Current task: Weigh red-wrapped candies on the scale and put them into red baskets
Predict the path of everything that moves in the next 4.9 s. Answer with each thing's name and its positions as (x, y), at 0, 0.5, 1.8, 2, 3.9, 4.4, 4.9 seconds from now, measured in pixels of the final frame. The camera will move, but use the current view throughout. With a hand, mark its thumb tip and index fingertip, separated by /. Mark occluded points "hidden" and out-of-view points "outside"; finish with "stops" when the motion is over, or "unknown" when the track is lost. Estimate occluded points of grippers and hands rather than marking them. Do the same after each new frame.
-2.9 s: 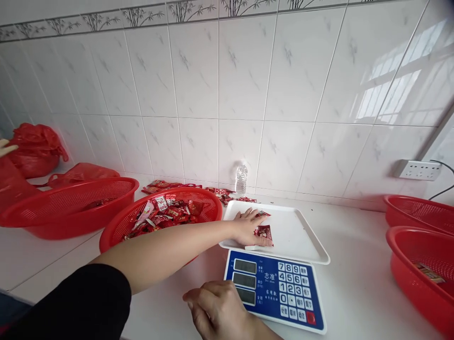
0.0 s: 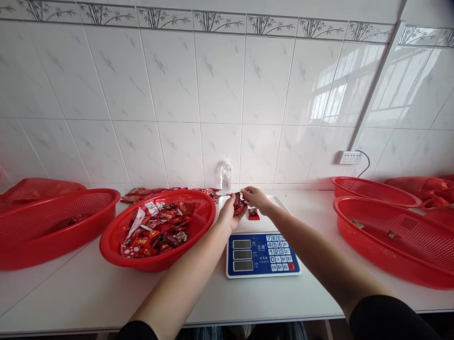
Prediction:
left hand: (235, 193)/(238, 196) (235, 194)/(240, 195) (227, 198)/(234, 200) (229, 196)/(235, 198) unknown
right hand: (240, 190)/(240, 194) (237, 189)/(234, 192) (235, 208)/(229, 202) (235, 209)/(232, 185) (264, 266)/(273, 242) (248, 240)/(247, 219) (244, 246)/(239, 229)

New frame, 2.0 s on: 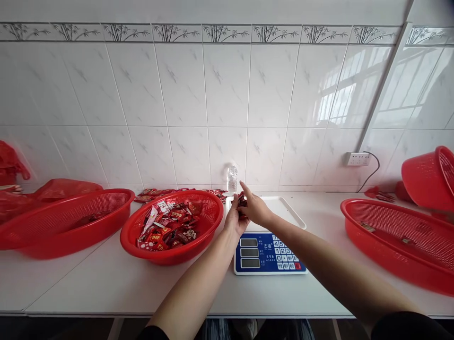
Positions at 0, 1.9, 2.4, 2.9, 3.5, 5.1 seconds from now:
right hand: (243, 208)/(239, 184) (271, 262)/(280, 239) (256, 236)/(255, 215) (251, 242)/(247, 226) (253, 239)/(250, 223) unknown

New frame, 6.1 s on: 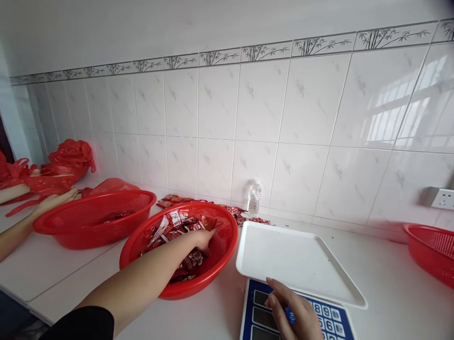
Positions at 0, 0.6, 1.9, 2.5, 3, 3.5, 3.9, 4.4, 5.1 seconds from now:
handful of red-wrapped candies: hidden hidden hidden hidden hidden hidden (218, 216) (268, 223) (273, 248)
left hand: (208, 259)/(217, 227) (210, 258)/(220, 253) (231, 226)/(230, 223) (206, 269)/(212, 248) (203, 270)/(211, 246) unknown
right hand: (272, 301)/(267, 284) (274, 311)/(267, 293) (302, 278)/(297, 267) (291, 285)/(286, 274) (290, 286)/(283, 276) stops

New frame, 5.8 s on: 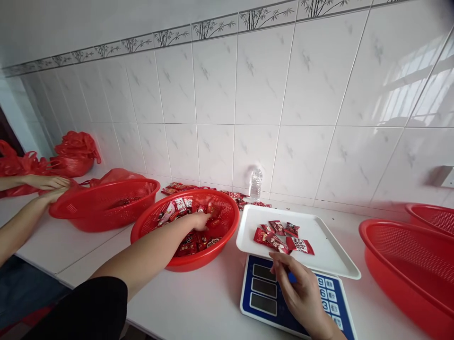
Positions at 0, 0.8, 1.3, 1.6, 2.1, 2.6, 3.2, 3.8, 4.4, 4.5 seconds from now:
handful of red candy packets: (282, 240) (282, 240) (282, 240) (282, 240) (282, 240) (270, 227) (285, 216) (378, 211) hidden hidden
orange-red wrapped candy: hidden hidden (256, 211) (276, 223) (276, 223) hidden hidden hidden hidden hidden
right hand: (277, 267)/(270, 259) (276, 266)/(268, 259) (276, 263)/(266, 256) (276, 261)/(267, 255) (286, 238)/(284, 226) (270, 235)/(270, 223) (283, 220)/(279, 211) (365, 212)/(379, 207) (335, 228)/(340, 213) (297, 233)/(298, 212)

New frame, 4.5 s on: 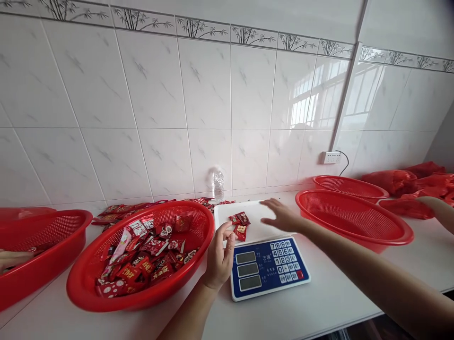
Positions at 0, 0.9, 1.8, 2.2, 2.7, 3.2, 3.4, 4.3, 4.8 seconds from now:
handful of red-wrapped candies: (240, 224) (242, 213) (337, 225) (337, 225) hidden hidden hidden hidden hidden
left hand: (232, 237)/(232, 224) (232, 238)/(233, 226) (231, 238)/(232, 227) (230, 238)/(232, 228) (234, 249)/(235, 235) (221, 220)/(222, 211) (184, 240)/(178, 233) unknown
right hand: (264, 219)/(261, 202) (241, 214)/(238, 212) (320, 203)/(318, 200) (272, 210)/(270, 201) (248, 248)/(243, 239) (256, 250)/(250, 241) (259, 247)/(254, 239) stops

